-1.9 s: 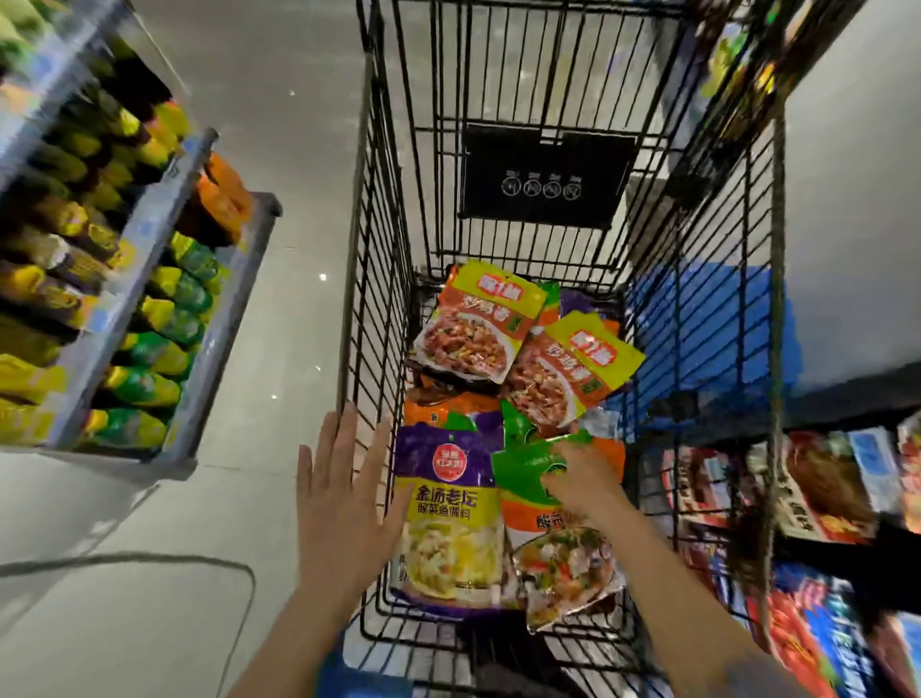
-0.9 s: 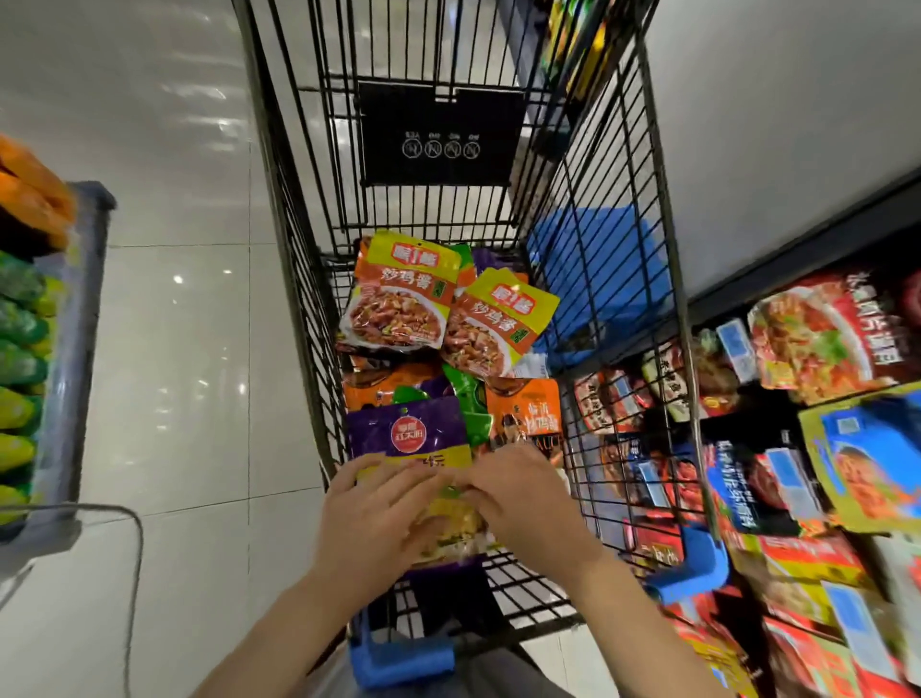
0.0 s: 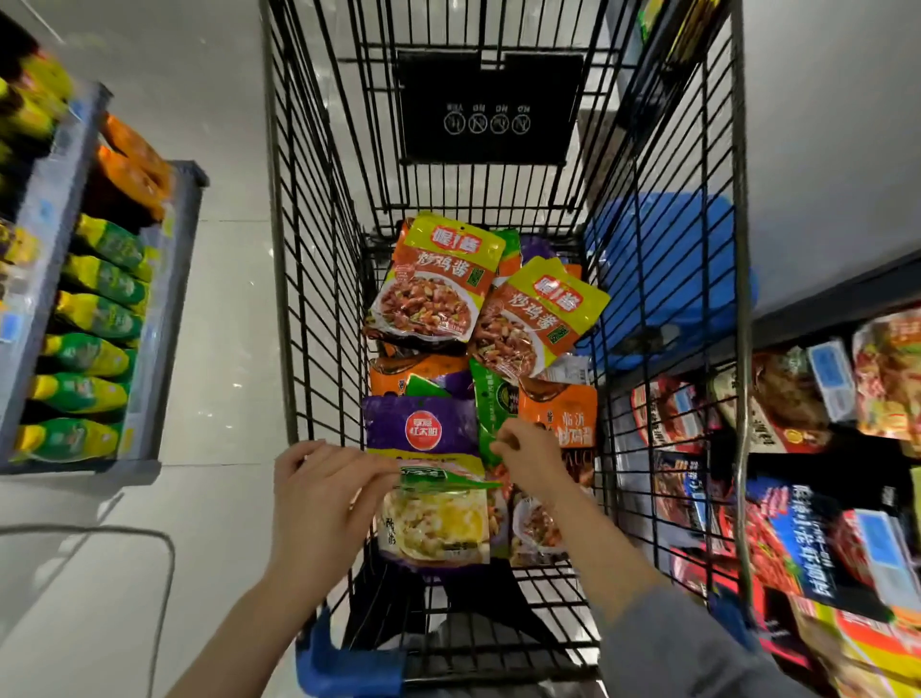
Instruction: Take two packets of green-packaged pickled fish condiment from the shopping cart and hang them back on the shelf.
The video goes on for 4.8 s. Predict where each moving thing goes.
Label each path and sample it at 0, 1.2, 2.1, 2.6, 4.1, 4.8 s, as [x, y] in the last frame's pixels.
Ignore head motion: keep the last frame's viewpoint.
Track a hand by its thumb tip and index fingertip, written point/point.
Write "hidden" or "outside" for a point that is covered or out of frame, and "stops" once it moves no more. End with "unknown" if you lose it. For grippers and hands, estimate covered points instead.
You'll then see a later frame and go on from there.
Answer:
green pickled fish condiment packet: [439, 482] [470, 543] [453, 535] [455, 534] [452, 504] [455, 497]
green pickled fish condiment packet: [494, 410] [611, 533] [481, 517] [487, 513] [520, 451] [526, 483]
green pickled fish condiment packet: hidden [467, 666] [489, 422] [496, 432] [567, 508] [590, 465]
orange and black chicken sauce packet: [555, 468] [555, 468] [555, 468] [555, 468] [603, 441] [572, 487]
left hand: [392, 468]/[396, 471] [443, 429]/[455, 401] [398, 522]/[428, 492] [416, 497]/[421, 472] [440, 442]/[470, 409] [447, 429]/[456, 418]
right hand: [494, 444]/[501, 454] [707, 371]/[713, 402] [496, 395]/[477, 379] [487, 389]/[485, 373] [618, 533]/[608, 504] [603, 507]/[604, 493]

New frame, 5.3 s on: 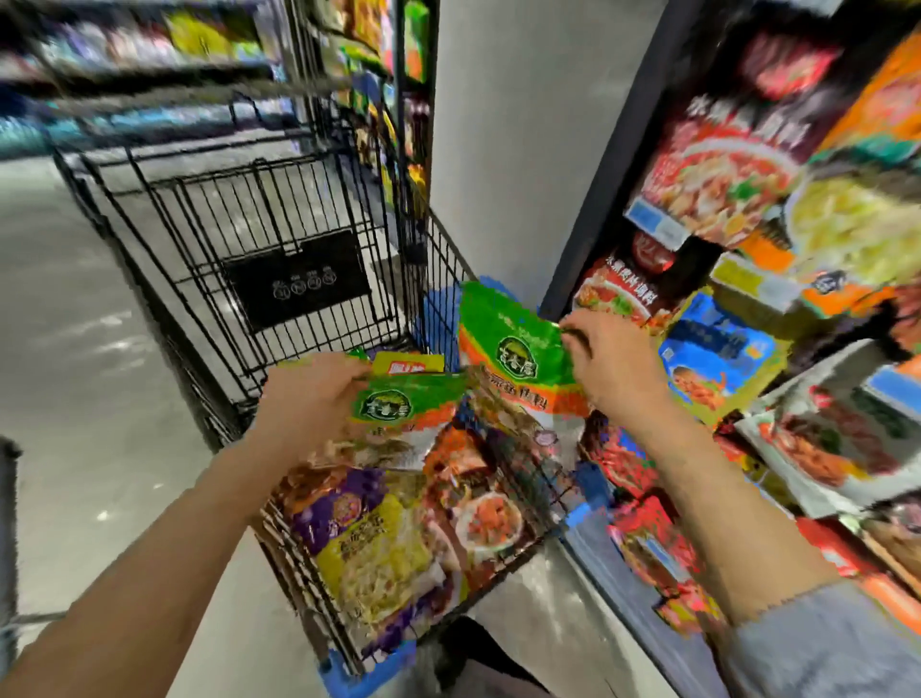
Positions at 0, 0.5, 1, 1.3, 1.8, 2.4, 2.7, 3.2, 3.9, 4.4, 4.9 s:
green pickled fish condiment packet: [386, 422] [386, 385] [465, 359] [773, 276] outside outside outside outside outside hidden outside
green pickled fish condiment packet: [463, 439] [514, 359] [638, 346] outside hidden outside outside outside outside outside hidden
green pickled fish condiment packet: [521, 374] [594, 355] [733, 349] outside hidden hidden outside outside hidden hidden hidden
left hand: [361, 377]/[369, 372] [344, 268]/[354, 249] [452, 217]/[473, 200] [861, 42]/outside unknown
right hand: [564, 333]/[557, 326] [677, 266]/[657, 252] outside unknown

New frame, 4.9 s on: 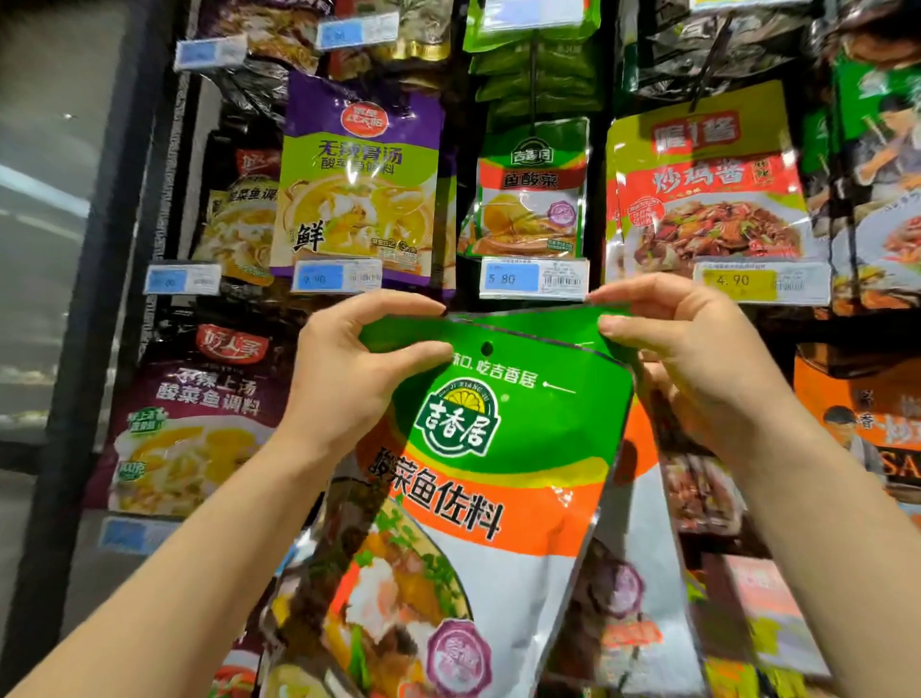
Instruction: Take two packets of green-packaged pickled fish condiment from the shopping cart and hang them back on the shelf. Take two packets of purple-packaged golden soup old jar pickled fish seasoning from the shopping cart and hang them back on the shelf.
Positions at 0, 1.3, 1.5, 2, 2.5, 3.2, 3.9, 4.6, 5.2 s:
green pickled fish condiment packet: [453, 518] [563, 515] [602, 514] [534, 461] [524, 440] [529, 439] [522, 432] [500, 427] [500, 427]
green pickled fish condiment packet: [626, 504] [689, 568] [748, 621] [542, 598] [524, 551] [536, 550] [532, 517] hidden hidden
left hand: [452, 347]/[442, 304] [465, 384]/[474, 370] [486, 397]/[488, 357] [482, 308]/[470, 300] [475, 308]/[451, 292] [478, 306]/[457, 296] [527, 424]/[515, 364] [494, 481]/[490, 468] outside
right hand: [589, 328]/[587, 304] [569, 363]/[565, 340] [585, 358]/[575, 330] [570, 331]/[581, 312] [562, 326]/[575, 305] [566, 322]/[583, 306] [524, 419]/[527, 362] [515, 485]/[505, 438] outside

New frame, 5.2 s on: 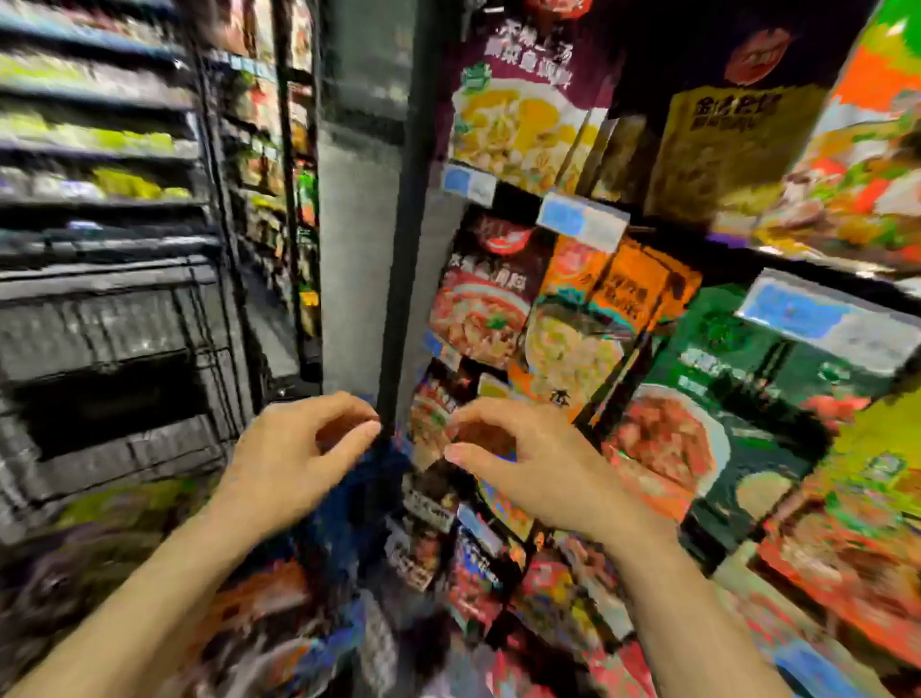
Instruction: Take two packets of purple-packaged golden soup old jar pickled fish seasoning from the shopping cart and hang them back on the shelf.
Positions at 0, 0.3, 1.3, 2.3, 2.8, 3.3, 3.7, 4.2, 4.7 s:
purple and yellow golden soup seasoning packet: hidden outside outside outside [29, 632] [29, 619] [34, 611] [52, 572] [38, 608]
maroon pickled fish seasoning packet: hidden hidden hidden [59, 569] [59, 569] [138, 597] [151, 596] [207, 511] [168, 528]
left hand: [379, 428]/[380, 424] [99, 644]/[109, 638] outside outside outside outside outside outside outside
right hand: [444, 447]/[445, 429] [223, 624]/[238, 599] [94, 634]/[122, 611] [64, 691]/outside [136, 556]/[127, 558] [136, 626]/[164, 625] [160, 623]/[157, 633] [220, 477]/[215, 472] [156, 569]/[145, 570]

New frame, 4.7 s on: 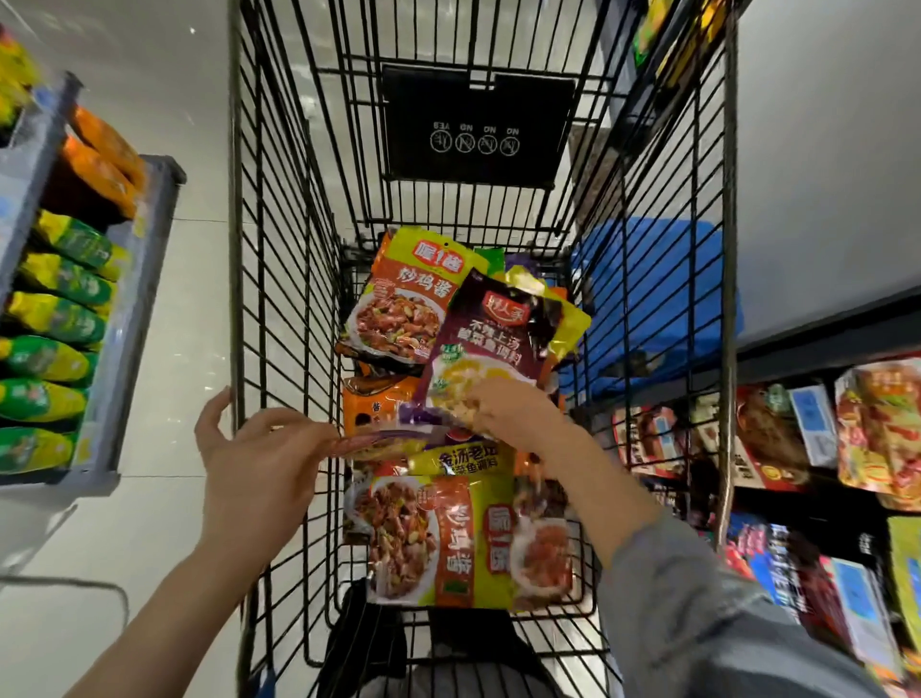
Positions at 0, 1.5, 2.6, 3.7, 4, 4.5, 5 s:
purple and yellow golden soup seasoning packet: [391, 440] [374, 434] [378, 410] [392, 419] [390, 465] outside hidden
maroon pickled fish seasoning packet: [489, 350] [489, 350] [491, 275] [461, 295] [488, 335] [559, 605] hidden
orange and black chicken sauce packet: [544, 533] [464, 555] [500, 366] [494, 367] [473, 439] hidden hidden
left hand: [316, 447]/[332, 439] [301, 459]/[305, 432] [309, 432]/[306, 427] [317, 463]/[344, 427] [323, 466]/[347, 436] [405, 588]/[458, 567] unknown
right hand: [477, 405]/[462, 389] [409, 461]/[418, 461] [523, 292]/[532, 292] [526, 321]/[522, 320] [546, 379]/[536, 381] outside/[656, 685] unknown

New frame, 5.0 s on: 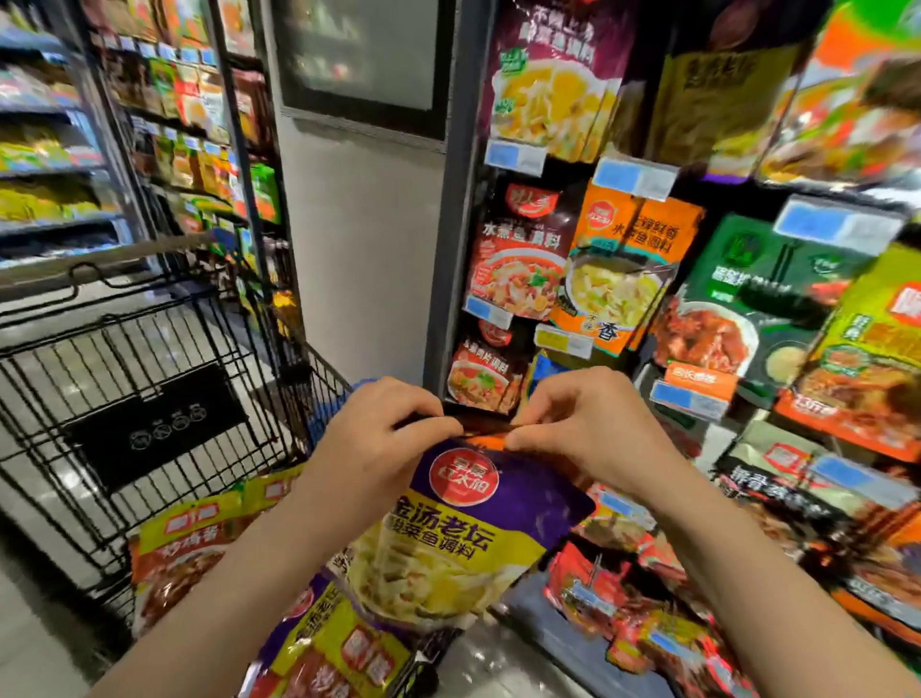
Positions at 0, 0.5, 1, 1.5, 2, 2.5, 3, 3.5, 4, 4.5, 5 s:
purple and yellow golden soup seasoning packet: [453, 533] [885, 554] outside [903, 381] [885, 387] [595, 297] [374, 171] [371, 150] [417, 147] [456, 139] [516, 95]
maroon pickled fish seasoning packet: [482, 425] outside outside outside outside outside [551, 81] [529, 65] [534, 52] [539, 51] outside
orange and black chicken sauce packet: [511, 449] outside outside outside outside [706, 147] [454, 31] [444, 34] [476, 49] [523, 42] [616, 31]
left hand: [441, 421]/[453, 415] [867, 387]/[859, 372] outside outside [918, 215]/outside [600, 123]/[604, 105] [329, 1]/outside [336, 1]/outside [389, 32]/[403, 23] [441, 11]/[446, 8] outside
right hand: [498, 438]/[517, 436] outside outside outside outside outside outside outside outside outside outside

